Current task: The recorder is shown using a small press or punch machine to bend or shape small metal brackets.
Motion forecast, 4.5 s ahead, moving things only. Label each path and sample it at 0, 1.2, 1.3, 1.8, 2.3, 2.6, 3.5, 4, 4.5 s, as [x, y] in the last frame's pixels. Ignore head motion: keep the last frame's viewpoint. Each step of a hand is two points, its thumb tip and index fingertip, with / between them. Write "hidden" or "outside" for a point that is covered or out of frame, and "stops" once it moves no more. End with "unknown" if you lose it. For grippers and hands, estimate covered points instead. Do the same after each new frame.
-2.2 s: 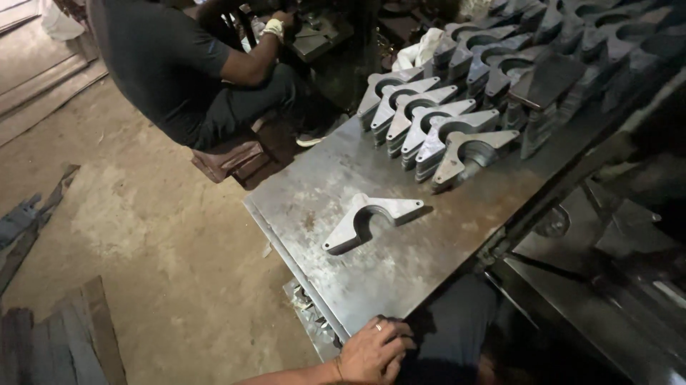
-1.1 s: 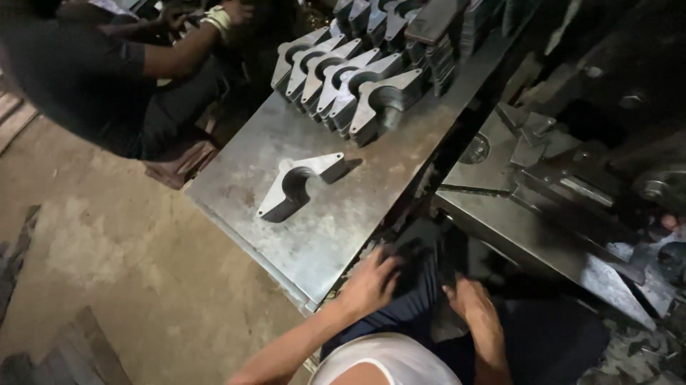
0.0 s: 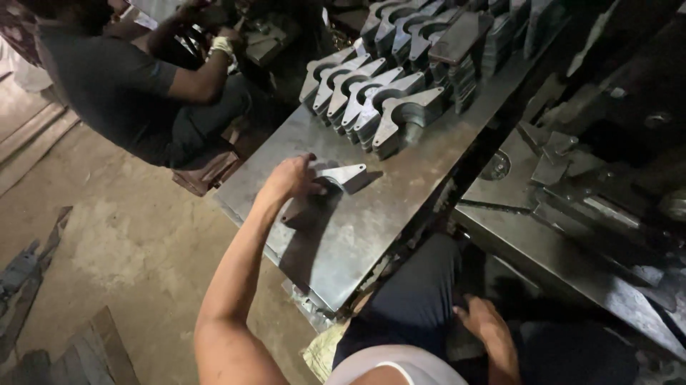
stack of flat metal brackets: [319, 179] [341, 178] [340, 180] [359, 219] [369, 224] [364, 222] [367, 226] [368, 230] [371, 234]
left hand: [323, 191]/[313, 159] [336, 177]/[334, 174] [336, 180]/[334, 177] [356, 211]/[351, 206] [376, 218]/[358, 210] [375, 208]/[362, 189] [365, 225]/[364, 201] [364, 230]/[365, 204] [366, 233]/[367, 207]

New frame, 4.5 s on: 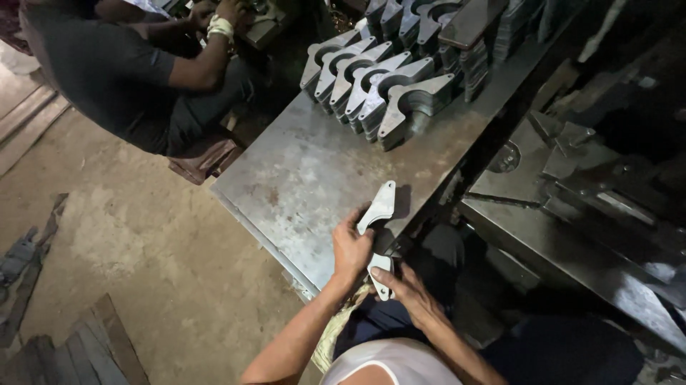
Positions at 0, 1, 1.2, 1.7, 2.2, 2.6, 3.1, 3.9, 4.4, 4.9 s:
stack of flat metal brackets: [375, 233] [406, 239] [451, 236] [480, 232] [499, 190] [505, 168] [494, 166] [494, 156] [509, 153] [505, 157]
left hand: [368, 231]/[368, 203] [404, 233]/[403, 206] [442, 240]/[445, 212] [469, 228]/[479, 203] [503, 197]/[512, 169] [514, 168]/[516, 144] [495, 171]/[493, 160] [488, 174]/[487, 158] [481, 163]/[486, 146] [477, 166]/[482, 148]
right hand: [377, 270]/[374, 263] [413, 273]/[406, 267] [442, 279]/[437, 270] [465, 267]/[460, 259] [509, 239]/[495, 228] [506, 216]/[491, 205] [483, 218]/[513, 202] [486, 203]/[502, 190] [487, 195]/[503, 181] [471, 194]/[497, 179]

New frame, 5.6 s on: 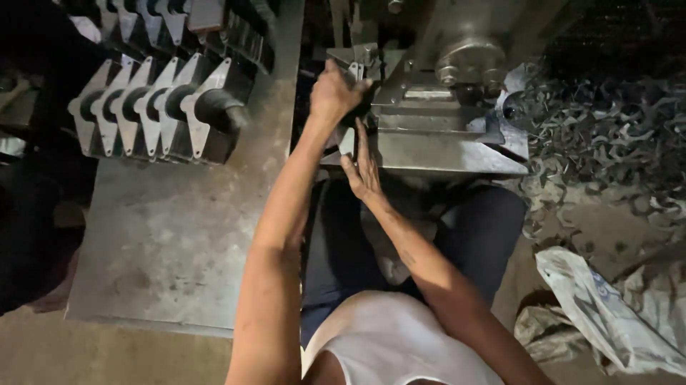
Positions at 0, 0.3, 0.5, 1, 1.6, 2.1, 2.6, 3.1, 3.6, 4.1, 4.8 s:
stack of flat metal brackets: [347, 109] [350, 115] [346, 119] [341, 126] [336, 110] stops
metal bracket: hidden hidden hidden hidden hidden hidden [381, 143] [405, 129] [416, 126] [402, 117] [401, 128]
left hand: [368, 83]/[331, 63] [359, 72]/[351, 68] [358, 79]/[348, 75] [362, 74]/[361, 73] [340, 105]/[337, 102] [320, 103]/[319, 108] [378, 137]/[374, 140] [405, 128]/[397, 143] [407, 154]/[403, 152] [399, 172]/[392, 155] [396, 133]/[399, 134]
right hand: [344, 157]/[360, 120] [350, 159]/[363, 126] [347, 160]/[358, 132] [347, 161]/[357, 131] [389, 199]/[381, 192] [378, 203]/[372, 195] [416, 189]/[391, 192] [427, 147]/[418, 162] [431, 142]/[424, 155] [425, 135]/[405, 152] [441, 148]/[429, 149]

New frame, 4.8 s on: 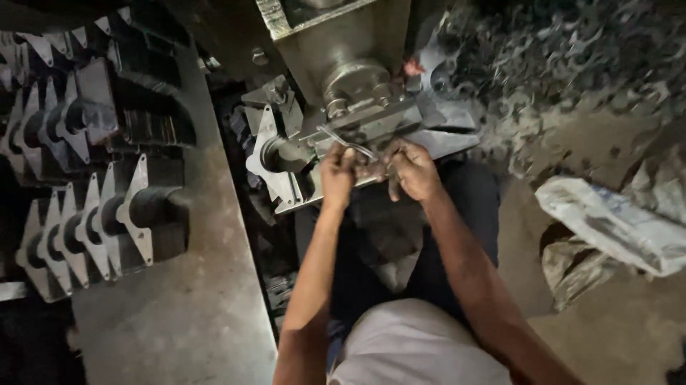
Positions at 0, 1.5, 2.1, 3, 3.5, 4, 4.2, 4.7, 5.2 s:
metal bracket: [352, 148] [399, 109] [369, 124] [384, 138] [408, 182] hidden hidden hidden hidden
metal bracket: hidden hidden hidden hidden hidden [337, 148] [346, 149] [350, 148] [353, 141]
left hand: [350, 152]/[354, 151] [380, 136]/[380, 116] [347, 156]/[341, 158] [351, 155]/[337, 147] [278, 169]/[270, 179] [335, 157]/[336, 166] [338, 150]/[343, 163] [357, 179]/[361, 184] [355, 183]/[340, 165]
right hand: [394, 155]/[383, 160] [397, 142]/[407, 121] [405, 134]/[398, 120] [407, 137]/[415, 133] [443, 160]/[444, 158] [387, 176]/[370, 187] [372, 170]/[366, 186] [375, 162]/[373, 181] [399, 139]/[370, 164]

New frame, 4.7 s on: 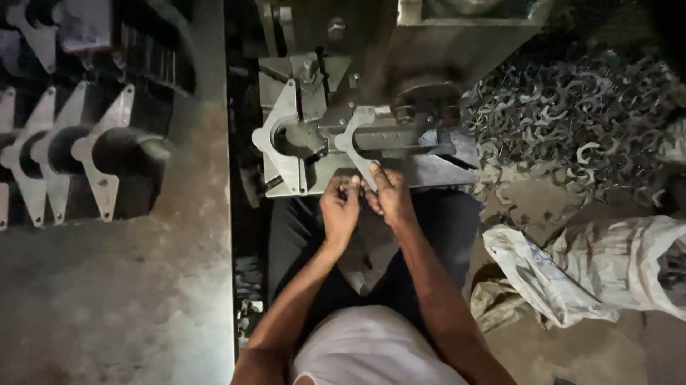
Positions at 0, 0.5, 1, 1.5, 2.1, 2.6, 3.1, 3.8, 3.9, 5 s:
metal bracket: [353, 142] [362, 137] [355, 159] [382, 134] [398, 122] [397, 123] [377, 125] [386, 141] [388, 129] [380, 120]
left hand: [355, 176]/[356, 182] [352, 179]/[342, 157] [346, 153]/[347, 154] [346, 176]/[346, 172] [353, 183]/[352, 175] [379, 143]/[383, 119] [348, 149]/[344, 145] [358, 149]/[358, 142] [358, 143]/[353, 137] [347, 144]/[345, 134]
right hand: [374, 164]/[366, 182] [412, 149]/[374, 165] [399, 169]/[384, 168] [368, 163]/[365, 152] [374, 153]/[392, 123] [396, 154]/[410, 132] [404, 149]/[403, 134] [421, 145]/[416, 139] [420, 142]/[413, 141] [405, 140]/[412, 126]

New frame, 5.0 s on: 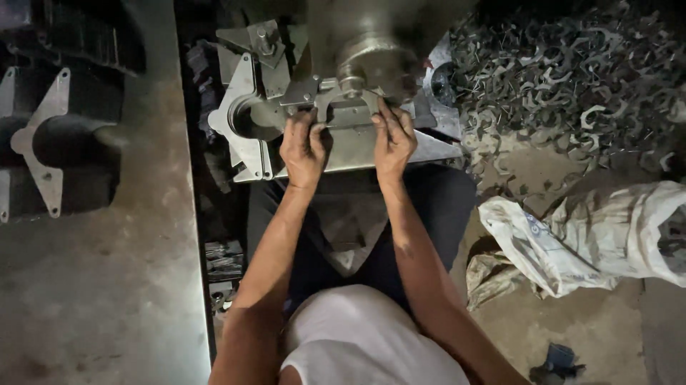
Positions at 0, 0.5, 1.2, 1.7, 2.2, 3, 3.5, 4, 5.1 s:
metal bracket: hidden hidden [291, 123] [320, 120] [316, 122] [333, 127] [376, 117] [374, 108] [349, 106]
left hand: [316, 123]/[311, 112] [318, 115]/[306, 95] [275, 113]/[261, 127] [311, 119]/[314, 138] [313, 156]/[312, 155] [314, 139]/[316, 126] [330, 148]/[330, 146] [332, 151]/[329, 149] [331, 141]/[308, 118]
right hand: [377, 114]/[382, 98] [376, 117]/[388, 101] [403, 152]/[384, 156] [341, 139]/[336, 156] [338, 139]/[332, 159] [382, 139]/[363, 131] [359, 146]/[351, 138] [358, 148]/[347, 137] [382, 133]/[380, 113]

